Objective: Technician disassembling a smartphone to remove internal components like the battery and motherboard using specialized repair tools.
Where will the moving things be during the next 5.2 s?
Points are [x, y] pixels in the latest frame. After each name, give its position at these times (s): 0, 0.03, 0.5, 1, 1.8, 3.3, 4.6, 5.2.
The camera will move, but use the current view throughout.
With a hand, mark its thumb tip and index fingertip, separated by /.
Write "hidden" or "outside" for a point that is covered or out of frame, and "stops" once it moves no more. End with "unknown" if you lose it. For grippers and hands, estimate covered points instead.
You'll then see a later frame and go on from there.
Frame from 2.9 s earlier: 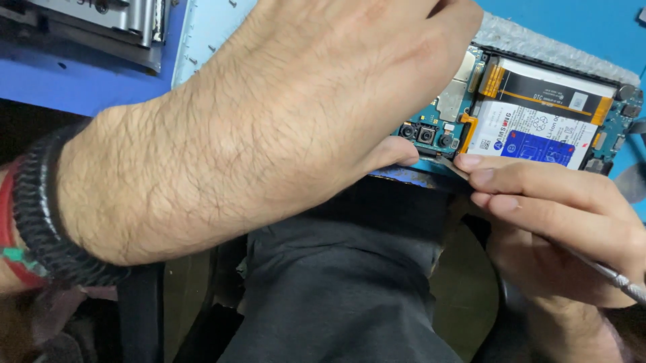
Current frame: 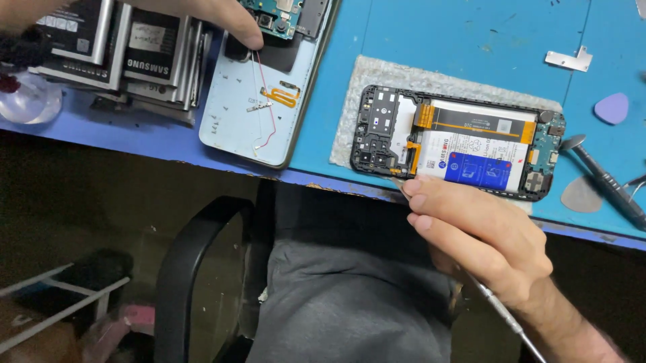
thin metal pry tool: [482, 290] [485, 290] [620, 220] outside hidden hidden hidden hidden

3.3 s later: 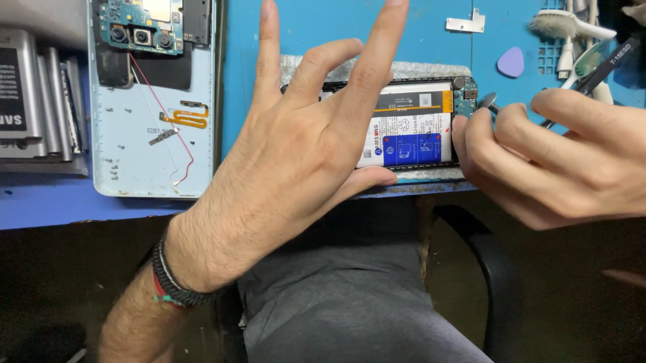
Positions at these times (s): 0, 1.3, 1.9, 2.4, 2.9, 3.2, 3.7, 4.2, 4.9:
black phone frame with battery: [378, 125] [378, 125] [378, 125] [384, 127] [398, 124] [412, 125] [435, 97] [436, 81] [439, 75]
left hand: [383, 186]/[390, 27] [357, 133]/[371, 27] [455, 126]/[504, 25] [391, 179]/[427, 37] [402, 167]/[445, 29] [420, 172]/[432, 42] [439, 171]/outside [437, 155]/outside [439, 150]/outside
right hand: [469, 165]/[466, 117] [494, 161]/[496, 131] [472, 75]/[483, 80] [507, 73]/[527, 41] [494, 72]/[548, 50] [531, 93]/[551, 85] [502, 114]/[556, 1] [465, 93]/[503, 21] [484, 121]/[515, 16]

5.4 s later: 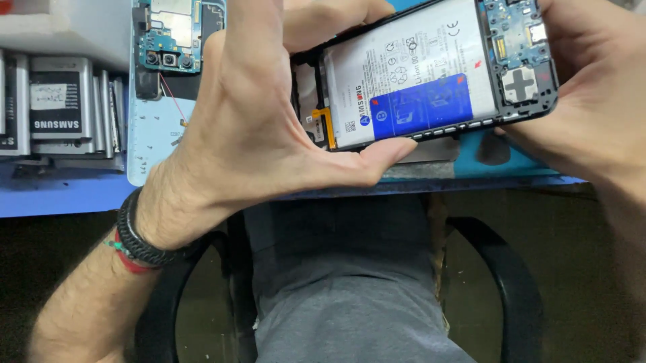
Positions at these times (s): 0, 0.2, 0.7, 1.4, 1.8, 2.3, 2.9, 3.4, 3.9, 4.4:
black phone frame with battery: [402, 77] [389, 35] [237, 70] [197, 130] [103, 196] [34, 230] [32, 250] [48, 249] [165, 266] [303, 152]
display panel with orange flex cable: [429, 153] [429, 153] [429, 153] [357, 132] [356, 121] [374, 129] [192, 125] [203, 133] [135, 96] [135, 96]
left hand: [413, 147]/outside [372, 81]/[380, 14] outside [122, 96]/[256, 94] outside/[162, 141] outside/[98, 160] outside/[99, 173] outside/[109, 170] [74, 244]/[241, 222] [239, 75]/[372, 96]
right hand: [448, 101]/[471, 30] [457, 75]/[484, 4] [453, 123]/[451, 55] [380, 168]/[364, 87] [395, 148]/[373, 71] [412, 161]/[389, 90] [253, 53]/[241, 79] [259, 86]/[185, 78] outside [486, 139]/[508, 137]

